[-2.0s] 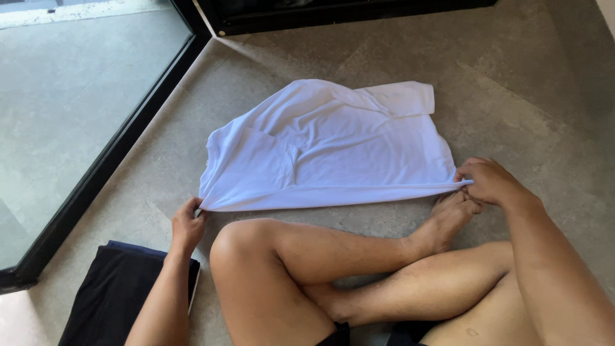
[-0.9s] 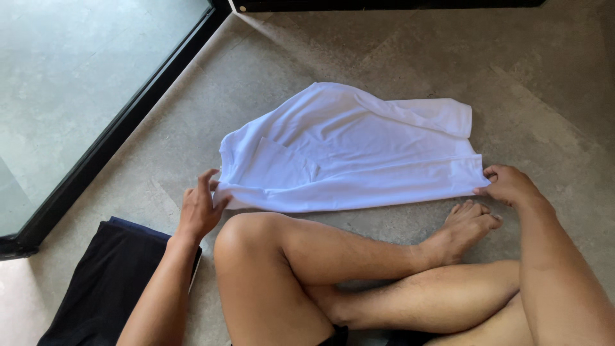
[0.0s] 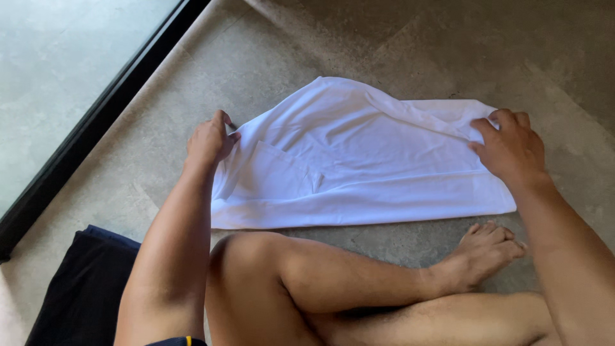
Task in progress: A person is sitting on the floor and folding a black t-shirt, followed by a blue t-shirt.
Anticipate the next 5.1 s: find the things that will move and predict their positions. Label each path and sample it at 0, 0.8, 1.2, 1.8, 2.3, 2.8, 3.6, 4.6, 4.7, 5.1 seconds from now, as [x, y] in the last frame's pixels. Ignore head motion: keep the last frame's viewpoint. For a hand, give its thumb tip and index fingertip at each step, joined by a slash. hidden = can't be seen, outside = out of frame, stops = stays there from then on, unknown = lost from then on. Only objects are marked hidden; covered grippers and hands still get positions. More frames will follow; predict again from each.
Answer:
white t-shirt: [363, 161] [357, 152] [360, 152] [365, 145] [363, 147] [361, 150] [341, 153] [321, 154] stops
left hand: [238, 136]/[227, 125] [231, 184]/[215, 174] [254, 177]/[242, 174] [235, 164]/[225, 145] [228, 209]/[204, 187] [212, 214]/[196, 196] [219, 215]/[202, 200] [209, 213]/[202, 203] stops
right hand: [472, 147]/[476, 125] [487, 181]/[502, 166] [496, 182]/[501, 169] [503, 176]/[513, 159] [507, 212]/[532, 162] [513, 210]/[528, 170] [279, 142]/[299, 128] [257, 106]/[259, 99] [254, 112]/[257, 93] [270, 106]/[268, 91]

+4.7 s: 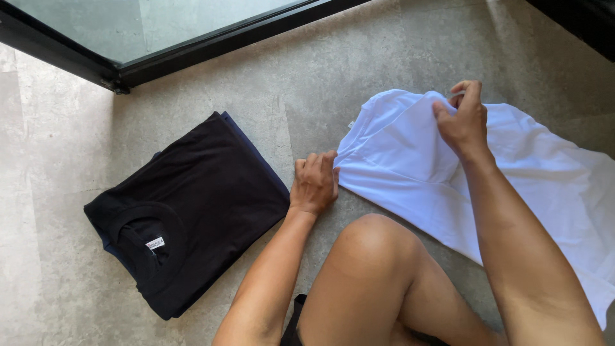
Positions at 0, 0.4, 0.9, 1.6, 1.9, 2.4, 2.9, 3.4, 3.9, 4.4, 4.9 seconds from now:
left hand: [336, 168]/[336, 156] [331, 170]/[334, 157] [332, 167]/[335, 156] [349, 173]/[347, 157] [348, 172]/[345, 156] [352, 175]/[353, 162] [352, 177]/[350, 168] [351, 180]/[354, 173] [372, 176]/[357, 173] [379, 184]/[383, 165] [380, 182]/[379, 161]
right hand: [437, 106]/[456, 92] [451, 110]/[461, 95] [444, 118]/[457, 84] [427, 178]/[436, 142] [428, 163]/[431, 160] [431, 215]/[437, 197] [422, 223]/[424, 222] [430, 218]/[432, 206] [428, 220]/[429, 210] [426, 208]/[439, 184] [423, 188]/[449, 169]

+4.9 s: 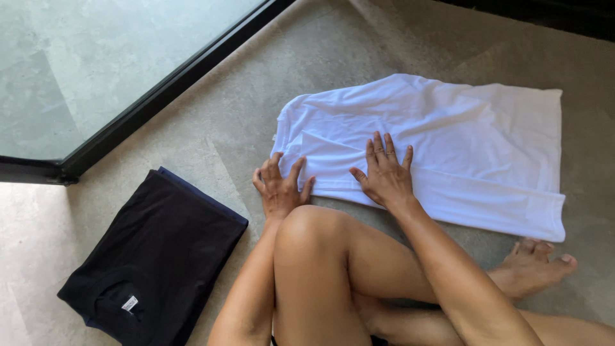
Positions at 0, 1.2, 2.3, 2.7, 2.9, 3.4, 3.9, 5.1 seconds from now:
white t-shirt: [419, 154] [419, 154] [419, 154] [421, 154] [418, 155] [423, 168] [423, 168] [412, 190]
left hand: [312, 178]/[302, 160] [310, 177]/[298, 160] [300, 178]/[263, 157] [305, 186]/[270, 171] [294, 184]/[269, 165] [298, 166]/[272, 132] [318, 96]/[316, 94] [404, 145]/[432, 127]
right hand: [351, 169]/[370, 145] [352, 177]/[354, 140] [558, 234]/[569, 229] [542, 234]/[551, 238] [542, 241]/[555, 234] [547, 249]/[562, 255] [558, 137]/[552, 116] [549, 211]/[550, 204]

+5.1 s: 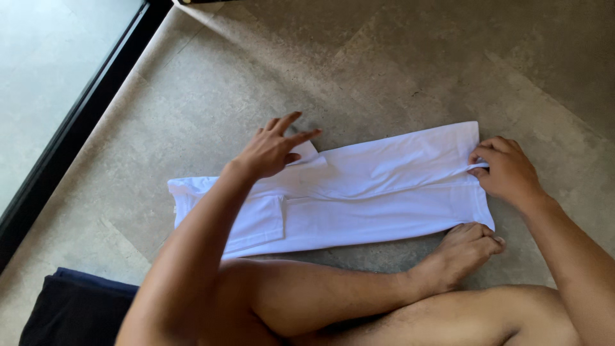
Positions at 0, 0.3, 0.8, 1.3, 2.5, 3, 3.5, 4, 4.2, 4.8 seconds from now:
white t-shirt: [334, 194] [335, 191] [336, 186] [319, 188] [295, 166] [282, 166] [292, 165] [289, 170] [289, 170] [315, 172]
left hand: [300, 157]/[319, 130] [268, 117]/[278, 109] [209, 145]/[191, 127] [189, 189]/[168, 167] [203, 194]/[179, 167] [201, 191]/[174, 165] [202, 192]/[175, 165] [201, 192]/[175, 165] [200, 191]/[176, 164] [202, 190]/[180, 161]
right hand: [473, 172]/[471, 164] [471, 170]/[469, 164] [471, 154]/[474, 145] [400, 151]/[400, 128] [260, 43]/[259, 32] [260, 128]/[248, 101] [288, 77]/[292, 49] [300, 83]/[287, 55] [389, 119]/[388, 103] [468, 105]/[468, 84]

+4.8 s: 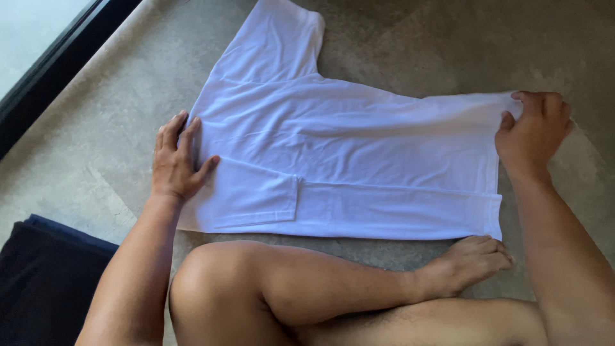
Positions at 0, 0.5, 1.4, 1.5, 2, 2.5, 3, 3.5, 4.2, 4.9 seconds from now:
white t-shirt: [341, 159] [358, 158] [362, 156] [362, 157] [355, 181] [356, 178] [345, 180] [347, 181] [352, 183] [352, 184]
left hand: [217, 157]/[196, 120] [275, 95]/[288, 62] [283, 63]/[287, 43] [285, 61]/[290, 40] [242, 147]/[250, 136] [236, 176]/[245, 169] [245, 214]/[245, 188] [221, 159]/[205, 169] [229, 190]/[194, 152] [228, 230]/[199, 181]
right hand: [509, 120]/[517, 98] [489, 101]/[515, 90] [512, 112]/[511, 100] [513, 116]/[512, 109] [511, 176]/[502, 180] [507, 181]/[500, 183] [496, 198]/[496, 185] [494, 190]/[506, 179] [497, 193]/[525, 165] [449, 199]/[446, 172]

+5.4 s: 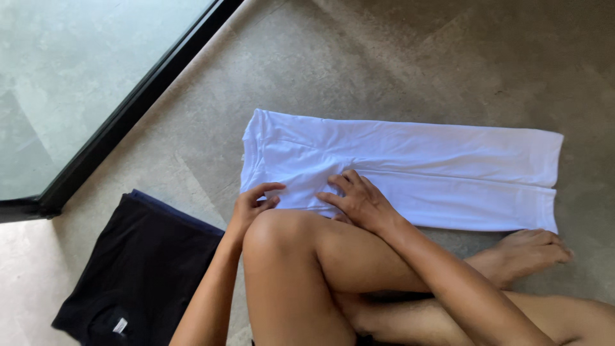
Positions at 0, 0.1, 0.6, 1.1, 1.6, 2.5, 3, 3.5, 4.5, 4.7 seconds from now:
left hand: [277, 198]/[281, 185] [280, 212]/[284, 190] [280, 203]/[278, 201] [277, 173]/[272, 165] [277, 149]/[261, 126] [273, 170]/[273, 151] [273, 175]/[268, 154] [273, 174]/[267, 151] [276, 175]/[277, 153] [276, 174]/[277, 154]
right hand: [327, 223]/[321, 195] [329, 214]/[329, 196] [345, 189]/[345, 186] [344, 160]/[339, 151] [341, 135]/[355, 106] [340, 176]/[339, 156] [313, 180]/[308, 161] [280, 127]/[281, 123] [522, 196]/[543, 158] [570, 212]/[586, 201]

